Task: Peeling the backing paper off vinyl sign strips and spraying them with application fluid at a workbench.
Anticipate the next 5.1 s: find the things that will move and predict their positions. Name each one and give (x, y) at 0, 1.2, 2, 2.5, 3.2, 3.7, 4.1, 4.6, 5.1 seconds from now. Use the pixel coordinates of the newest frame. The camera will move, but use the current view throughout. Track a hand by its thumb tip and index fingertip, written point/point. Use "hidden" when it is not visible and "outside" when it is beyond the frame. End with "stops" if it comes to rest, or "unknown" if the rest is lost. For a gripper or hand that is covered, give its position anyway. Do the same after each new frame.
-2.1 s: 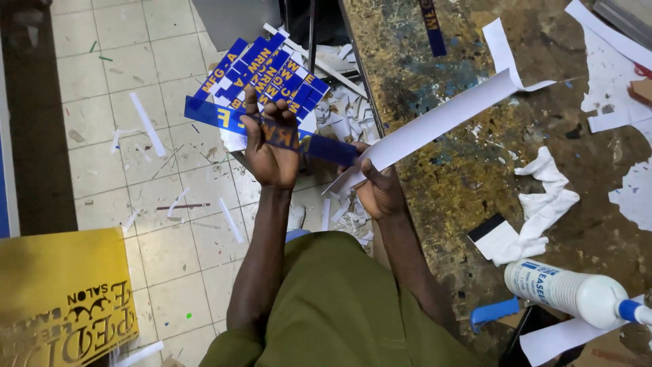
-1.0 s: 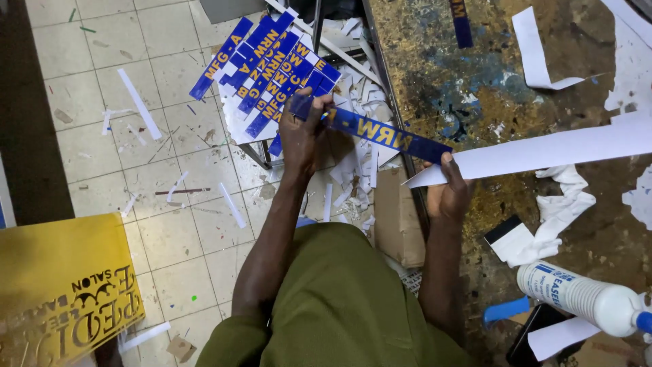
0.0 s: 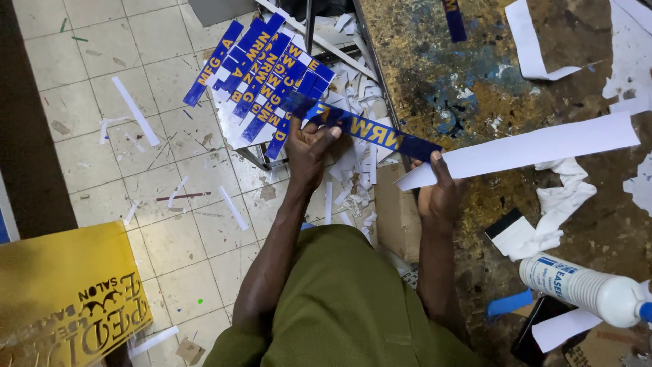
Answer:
blue NRW - F sign strip: (361, 126) (344, 129) (358, 135) (358, 139) (370, 146) (374, 154) (375, 154) (375, 152) (390, 145)
white vinyl strip: (522, 149) (501, 135) (514, 139) (511, 143) (549, 183) (462, 242) (464, 237) (462, 234) (448, 202)
left hand: (338, 128)/(314, 106) (268, 114)/(279, 119) (276, 100)/(287, 117) (310, 117)/(294, 110) (285, 119)/(310, 123) (286, 128)/(304, 112) (289, 134)/(303, 111) (289, 130)/(303, 107) (316, 123)/(325, 116)
right hand: (435, 153)/(446, 147) (417, 149)/(437, 139) (429, 153)/(445, 144) (428, 156)/(444, 149) (445, 170)/(460, 158) (437, 185)/(447, 176) (454, 175)/(457, 177) (449, 178)/(455, 168) (463, 166)/(460, 171)

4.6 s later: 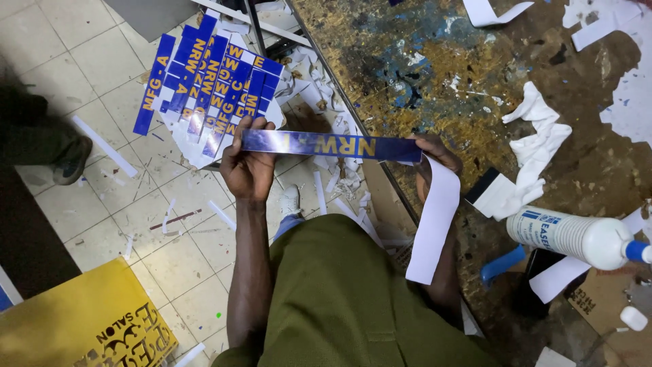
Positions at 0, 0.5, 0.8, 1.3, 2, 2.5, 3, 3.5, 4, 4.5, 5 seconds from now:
blue NRW - F sign strip: (332, 146) (346, 135) (347, 133) (355, 131) (368, 122) (388, 145) (418, 160) (434, 160) (446, 170) (410, 158) (410, 127)
white vinyl strip: (438, 209) (418, 179) (420, 178) (420, 176) (411, 180) (428, 217) (459, 232) (462, 233) (464, 247) (427, 223) (424, 177)
left hand: (239, 144)/(247, 116) (263, 130)/(272, 120) (268, 125)/(276, 118) (272, 113)/(285, 114) (285, 93)/(298, 98) (301, 109)/(319, 105) (322, 138)/(339, 114) (351, 130)/(364, 109) (379, 129)/(387, 120) (352, 115)/(358, 115) (354, 83)/(359, 81)
right hand: (413, 155)/(417, 143) (425, 139)/(424, 144) (426, 136)/(424, 141) (435, 143)/(433, 144) (438, 148)/(440, 144) (459, 182)/(469, 174) (480, 198)/(486, 195) (495, 206)/(498, 210) (495, 221)/(493, 225) (455, 211)/(453, 208) (454, 187)/(464, 174)

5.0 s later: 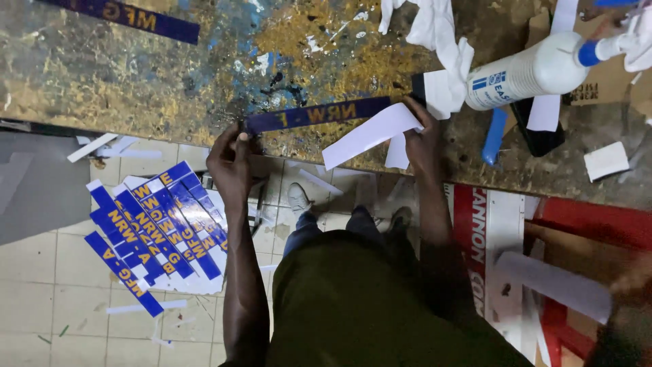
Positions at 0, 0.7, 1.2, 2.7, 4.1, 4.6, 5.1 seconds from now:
white vinyl strip: (372, 134) (289, 172) (265, 158) (288, 184) (265, 191) (262, 186) (261, 186)
left hand: (242, 133)/(243, 126) (305, 165)/(307, 137) (212, 142)/(222, 133) (303, 175)/(298, 175) (287, 186)/(287, 192) (288, 180)/(288, 186) (284, 181)/(286, 186)
right hand: (401, 119)/(399, 98) (314, 144)/(303, 123) (330, 183)/(318, 166) (322, 174)/(307, 169) (300, 180)/(288, 184) (295, 177)/(283, 179) (293, 177)/(282, 172)

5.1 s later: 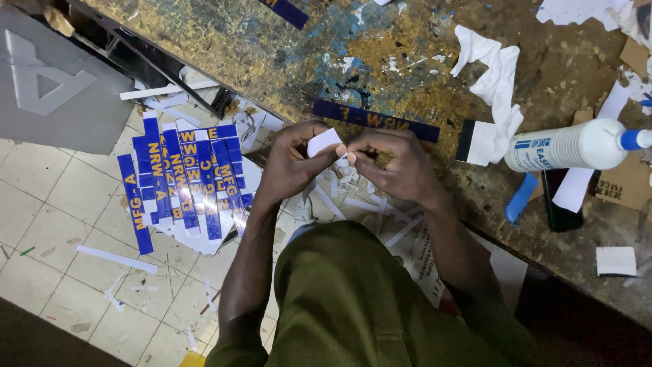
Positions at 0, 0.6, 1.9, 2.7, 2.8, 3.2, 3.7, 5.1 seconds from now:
white vinyl strip: (324, 147) (321, 147) (255, 124) (137, 153) (100, 166) (239, 151) (456, 94) (568, 41)
white backing paper strip: hidden hidden (342, 125) (383, 120) (388, 123) hidden hidden hidden
white spray bottle with blue trigger: (575, 146) (575, 146) (575, 146) (575, 146) (575, 146) (575, 146) (575, 146) (512, 197)
left hand: (347, 147)/(347, 152) (338, 150)/(333, 136) (172, 128)/(180, 129) (33, 186)/(42, 182) (25, 189)/(37, 187) (213, 149)/(217, 148) (443, 82)/(434, 86) outside
right hand: (351, 151)/(342, 145) (347, 151)/(343, 151) (416, 132)/(418, 133) (468, 123)/(467, 127) (455, 132)/(459, 135) (389, 156)/(381, 139) (553, 168)/(576, 172) (644, 201)/(544, 158)

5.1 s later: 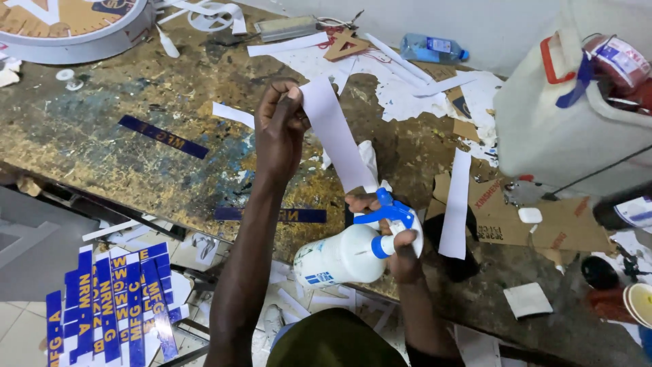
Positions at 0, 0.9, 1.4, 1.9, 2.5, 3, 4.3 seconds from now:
white vinyl strip: (337, 138) (202, 128) (190, 122) (186, 129) (189, 143) (150, 239) (168, 261)
white spray bottle with blue trigger: (348, 255) (296, 263) (300, 273) (298, 278) (320, 278) (321, 303) (306, 319)
left hand: (294, 93)/(299, 92) (147, 111)/(163, 109) (122, 116)/(136, 85) (121, 115)/(113, 90) (125, 131)/(137, 99) (76, 228)/(95, 228) (127, 239)/(136, 239)
right hand: (401, 235)/(356, 218) (317, 229)/(305, 217) (309, 231)/(295, 226) (299, 237)/(283, 241) (320, 238)/(305, 231) (309, 261)/(299, 265) (305, 273)/(299, 276)

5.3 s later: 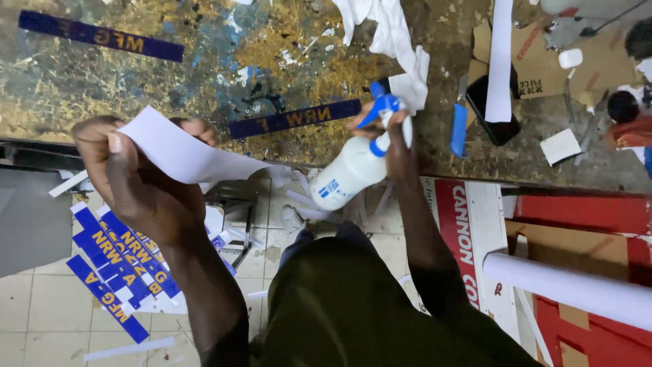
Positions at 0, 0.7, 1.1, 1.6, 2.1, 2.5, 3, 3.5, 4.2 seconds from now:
white vinyl strip: (192, 158) (324, 63) (383, 55) (333, 113) (312, 122) (286, 114) (290, 108) (289, 119) (290, 119)
white spray bottle with blue trigger: (354, 168) (367, 38) stops
left hand: (120, 139)/(128, 138) (271, 25)/(265, 26) (338, 10)/(332, 9) (277, 101)/(273, 99) (212, 148)/(217, 148) (202, 137)/(196, 130) (212, 114)/(205, 119) (217, 125)/(212, 131) (217, 125)/(213, 128)
right hand: (400, 113)/(362, 109) (387, 40)/outside (373, 107)/(338, 132) (388, 97)/(382, 77) (385, 109)/(386, 97) (364, 93)/(366, 95) (365, 100)/(367, 104) (356, 110)/(363, 110) (356, 110)/(363, 109)

